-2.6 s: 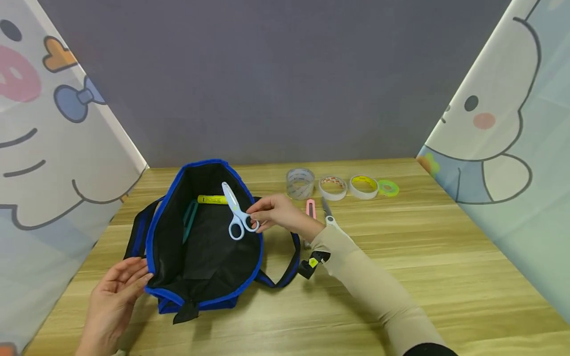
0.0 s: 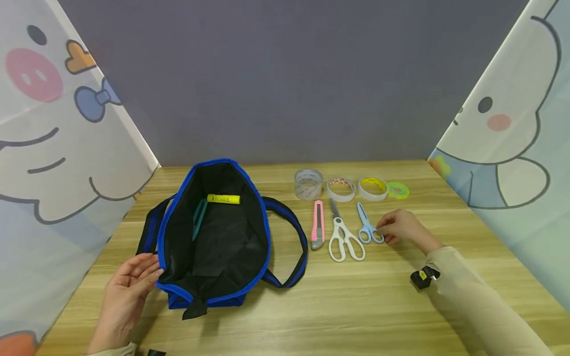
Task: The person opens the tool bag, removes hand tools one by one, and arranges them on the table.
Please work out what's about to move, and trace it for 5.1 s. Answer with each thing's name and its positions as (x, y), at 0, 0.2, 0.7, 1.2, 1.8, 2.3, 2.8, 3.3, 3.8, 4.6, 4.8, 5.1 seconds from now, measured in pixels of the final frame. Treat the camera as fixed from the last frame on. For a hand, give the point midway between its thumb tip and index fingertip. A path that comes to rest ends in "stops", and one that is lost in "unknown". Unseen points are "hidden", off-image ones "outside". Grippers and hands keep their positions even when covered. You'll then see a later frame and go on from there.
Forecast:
right hand: (381, 235) (380, 229) (340, 201) (284, 191) (224, 204) (201, 221) (195, 226) (192, 226) (200, 231) stops

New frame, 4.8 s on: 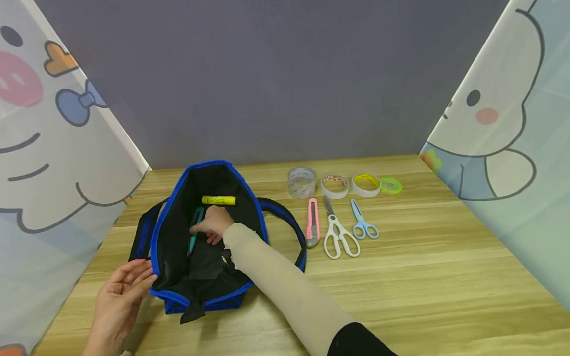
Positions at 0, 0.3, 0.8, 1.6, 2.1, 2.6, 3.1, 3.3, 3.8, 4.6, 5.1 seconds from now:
teal utility knife: (194, 230) (196, 231) (201, 232) (213, 220) (225, 215) (251, 215) (283, 215) (294, 216) (319, 216) (354, 216) (376, 217)
right hand: (191, 236) (194, 237) (199, 232) (209, 218) (223, 213) (251, 212) (284, 211) (296, 212) (322, 214) (359, 213) (382, 213)

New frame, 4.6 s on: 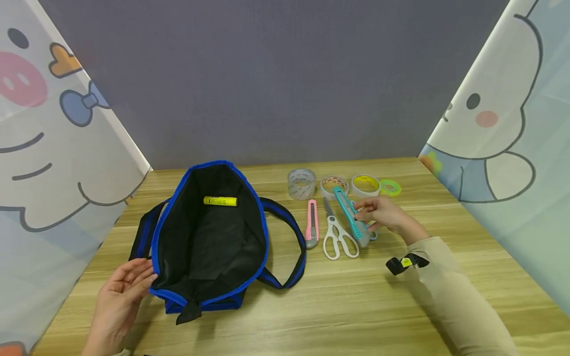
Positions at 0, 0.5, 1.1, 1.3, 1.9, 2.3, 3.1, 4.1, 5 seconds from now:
teal utility knife: (351, 216) (373, 217) (383, 221) stops
right hand: (358, 214) (381, 215) (391, 221) (389, 223) (391, 224) (380, 207) (295, 199) (219, 205) (220, 208)

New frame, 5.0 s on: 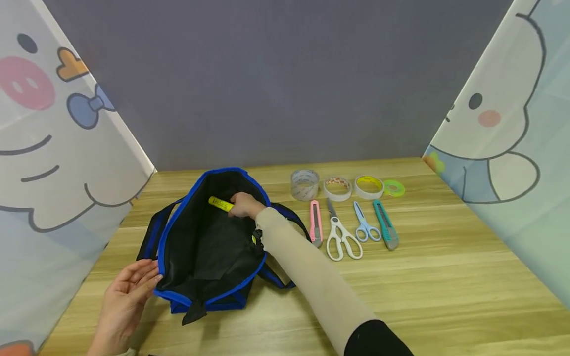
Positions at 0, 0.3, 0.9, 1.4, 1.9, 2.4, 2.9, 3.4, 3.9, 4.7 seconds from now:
yellow glue stick: (222, 205) (221, 207) (219, 212) (224, 214) (238, 208) (258, 206) (286, 205) (315, 205) (346, 205) (390, 204)
right hand: (224, 208) (224, 221) (225, 213) (226, 205) (240, 194) (263, 190) (292, 189) (323, 189) (356, 192) (404, 193)

